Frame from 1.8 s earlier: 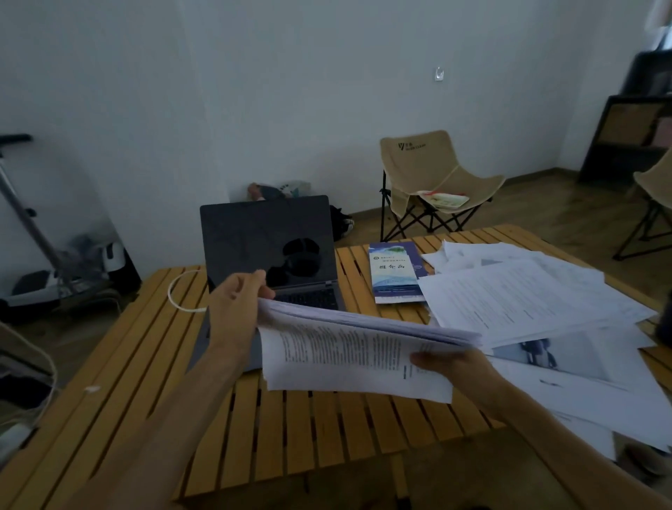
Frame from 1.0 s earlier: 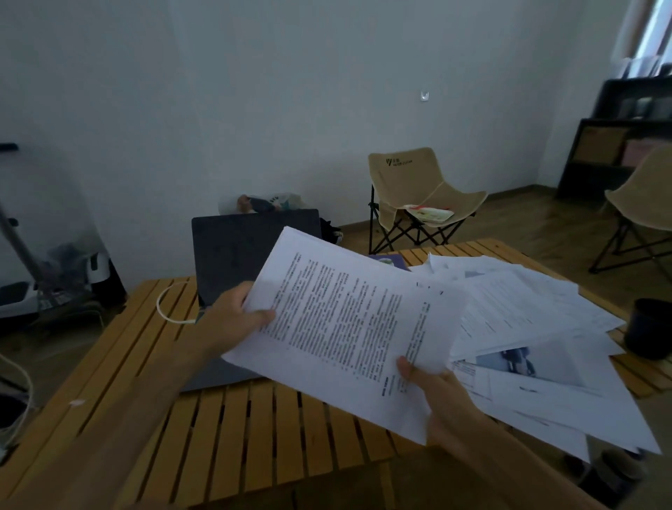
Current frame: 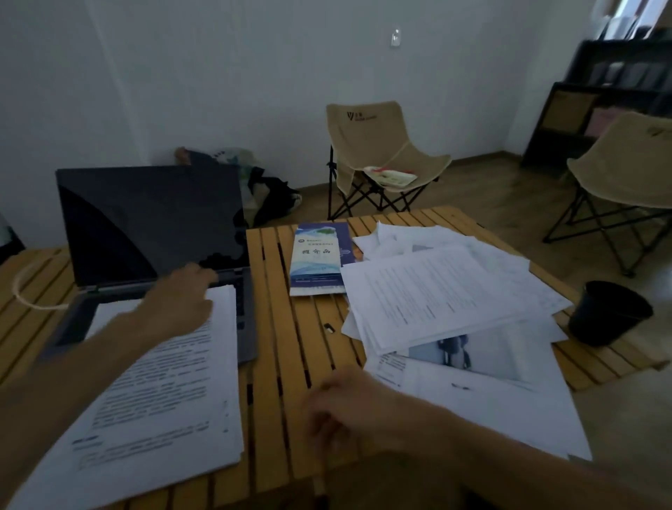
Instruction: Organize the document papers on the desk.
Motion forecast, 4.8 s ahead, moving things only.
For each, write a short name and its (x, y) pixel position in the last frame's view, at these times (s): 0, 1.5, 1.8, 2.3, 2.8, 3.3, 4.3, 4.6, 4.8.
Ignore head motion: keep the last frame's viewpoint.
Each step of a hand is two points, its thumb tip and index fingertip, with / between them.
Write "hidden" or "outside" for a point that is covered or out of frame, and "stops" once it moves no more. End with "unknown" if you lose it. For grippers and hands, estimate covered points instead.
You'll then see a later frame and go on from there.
thick stack of printed text pages: (147, 394) (179, 381) stops
thin bunch of printed pages: (425, 294) (454, 345) (403, 350) (324, 380) (347, 401) (398, 409) (490, 323) (491, 260) (486, 355)
sheet with car photo: (462, 352) (462, 352) (462, 352) (462, 352) (454, 282) (471, 311) (467, 259) (452, 128) (399, 276)
left hand: (207, 298)/(211, 274) (336, 349)/(337, 346) (279, 290)/(297, 290) (268, 306)/(247, 274) (276, 339)/(271, 299) (315, 336)/(298, 309) (413, 300)/(401, 292) (378, 274)/(354, 254) (348, 315)/(333, 318)
right hand: (299, 416)/(294, 427) (419, 393)/(433, 339) (445, 331)/(457, 307) (410, 379)/(434, 336) (439, 334)/(451, 321) (414, 351)/(416, 336) (497, 318)/(494, 312) (470, 281)/(463, 261) (419, 332)/(423, 328)

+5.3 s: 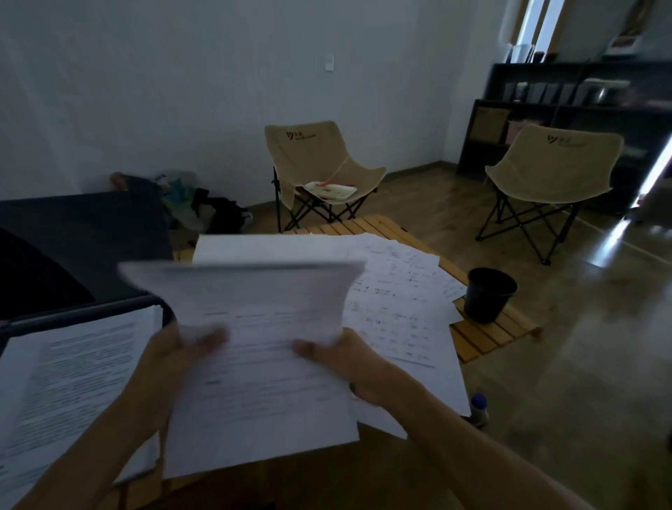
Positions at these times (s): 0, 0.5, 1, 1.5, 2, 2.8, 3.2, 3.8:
thin bunch of printed pages: (260, 363) (218, 372) (200, 377) (183, 383) stops
sheet with handwritten notes: (394, 310) (380, 302) (376, 280) (360, 261) (386, 278) (264, 259) (240, 329) (188, 377)
left hand: (225, 335)/(230, 329) (194, 369)/(184, 370) (177, 372)/(163, 372) (267, 348)/(276, 362) (341, 315)/(342, 320) (240, 171)/(202, 126) (209, 324)/(206, 300) (259, 365)/(251, 334)
right hand: (292, 346)/(295, 342) (394, 331)/(428, 330) (391, 313)/(392, 309) (388, 302)/(385, 291) (415, 304)/(419, 295) (331, 261)/(322, 265) (281, 332)/(275, 329) (322, 375)/(358, 334)

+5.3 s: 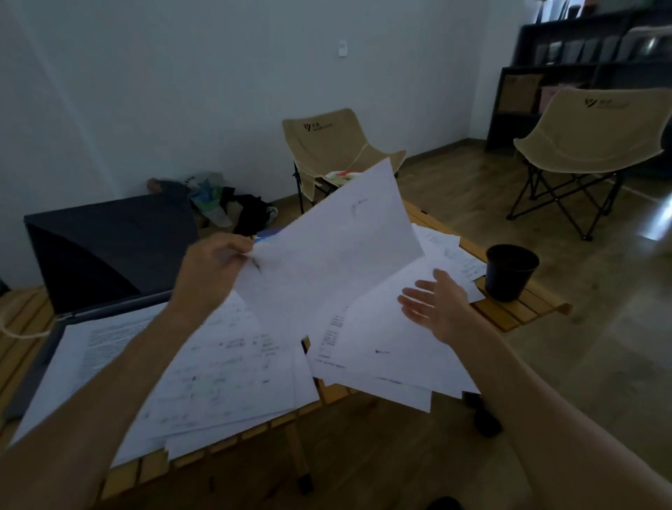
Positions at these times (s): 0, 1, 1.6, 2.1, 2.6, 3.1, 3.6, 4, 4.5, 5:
letter with round stamp: (326, 252) (218, 354) (224, 330) (224, 330) (224, 330) (224, 330) (224, 330) (224, 330) (224, 330) hidden
letter with round stamp: hidden hidden (409, 311) (402, 305) (355, 304) (332, 333) (346, 267) (355, 332) (381, 338) (365, 329)
printed sheet with section headings: hidden hidden hidden (357, 321) (310, 309) (273, 353) (297, 340) (265, 320) (281, 338) (260, 356)
left hand: (240, 256)/(253, 253) (181, 327)/(173, 296) (349, 318)/(344, 315) (357, 319)/(347, 316) (307, 289)/(305, 292) (274, 332)/(276, 338) (242, 340)/(243, 344) (231, 324)/(234, 321) (222, 296)/(230, 294) (206, 318)/(201, 290)
right hand: (429, 272)/(411, 286) (338, 336)/(350, 315) (359, 342)/(378, 309) (394, 336)/(383, 314) (419, 300)/(422, 292) (380, 326)/(385, 328) (398, 283)/(396, 275) (402, 311)/(389, 309) (403, 305)/(399, 298) (404, 300)/(397, 295)

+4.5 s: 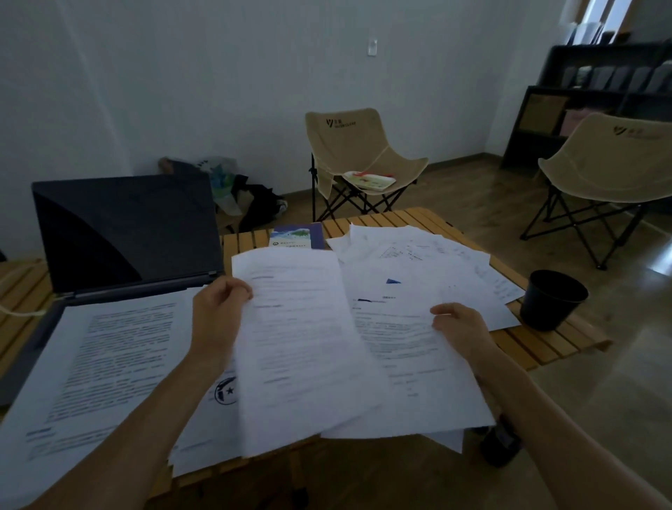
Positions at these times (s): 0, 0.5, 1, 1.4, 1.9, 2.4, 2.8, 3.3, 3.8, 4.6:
letter with round stamp: (410, 358) (394, 346) (299, 337) (265, 359) (262, 362) hidden hidden hidden hidden hidden
printed sheet with section headings: (304, 347) (276, 363) (225, 384) hidden hidden hidden hidden hidden hidden hidden
resume with blue portrait photo: (404, 289) (404, 289) (404, 289) (413, 353) (382, 341) (263, 357) (261, 359) (261, 359) hidden hidden
lightly printed white sheet: hidden hidden hidden hidden hidden (392, 337) (387, 332) (403, 313) (274, 344) (228, 347)
resume with dark heading bars: hidden hidden hidden hidden hidden hidden hidden hidden (391, 335) (406, 299)
left hand: (244, 294)/(254, 294) (221, 315)/(218, 284) (194, 317)/(194, 292) (265, 340)/(265, 315) (246, 301)/(244, 286) (255, 349)/(260, 323) (257, 351)/(260, 325) (257, 350)/(260, 325) (280, 322)/(281, 298) (250, 335)/(262, 317)
right hand: (435, 324)/(430, 315) (439, 318)/(431, 312) (335, 311)/(332, 294) (345, 341)/(374, 309) (409, 354)/(382, 326) (347, 416)/(347, 355) (400, 371)/(403, 387) (423, 377)/(435, 360) (309, 384)/(312, 376) (456, 318)/(445, 330)

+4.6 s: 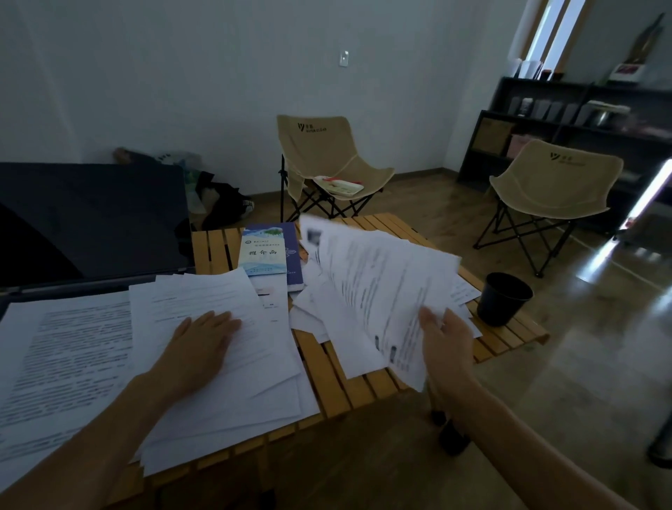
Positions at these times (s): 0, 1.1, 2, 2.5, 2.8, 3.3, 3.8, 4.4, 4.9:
resume with dark heading bars: (383, 294) (323, 326) (300, 288) (233, 327) (214, 270) stops
sheet with blacked-out lines: (438, 310) (438, 310) (438, 310) (419, 309) (420, 300) (420, 236) (386, 308) (320, 333) (243, 335)
left hand: (225, 332)/(237, 314) (267, 325)/(242, 308) (272, 318)/(253, 291) (207, 335)/(189, 309) (316, 314)/(302, 312) (274, 256)/(287, 272) (290, 294)/(288, 309) (229, 278)/(231, 286) (227, 317)/(228, 293)
right hand: (425, 313)/(416, 323) (322, 378)/(320, 363) (352, 327)/(357, 326) (376, 338)/(386, 345) (366, 330)/(375, 345) (431, 281)/(427, 277) (412, 324)/(409, 317) (362, 286)/(370, 275) (289, 325)/(288, 330)

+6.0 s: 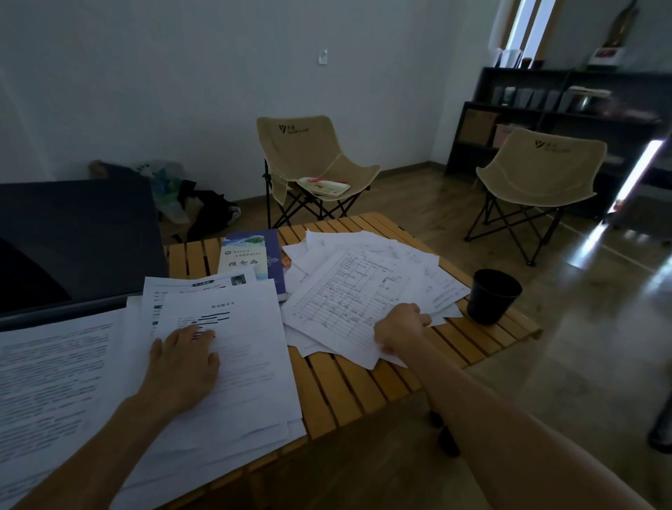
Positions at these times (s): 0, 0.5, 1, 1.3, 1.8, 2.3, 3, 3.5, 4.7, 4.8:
handwritten table forms: (352, 300) (351, 302) (364, 299) (374, 299) (376, 298) (390, 280) (379, 310) (391, 294) (399, 260) (400, 260)
left hand: (213, 348)/(209, 325) (314, 374)/(317, 342) (319, 297)/(299, 288) (334, 267)/(325, 276) (346, 243)/(344, 244) (353, 204)/(353, 211) (354, 261)/(347, 262) (353, 269)/(356, 252) (319, 180)/(319, 178) (320, 177)/(319, 182)
right hand: (386, 326)/(403, 319) (385, 306)/(397, 308) (403, 322)/(419, 302) (397, 310)/(410, 293) (401, 307)/(411, 289) (407, 297)/(430, 280) (410, 318)/(418, 298) (410, 303)/(436, 291) (432, 282)/(424, 273) (433, 281)/(424, 273)

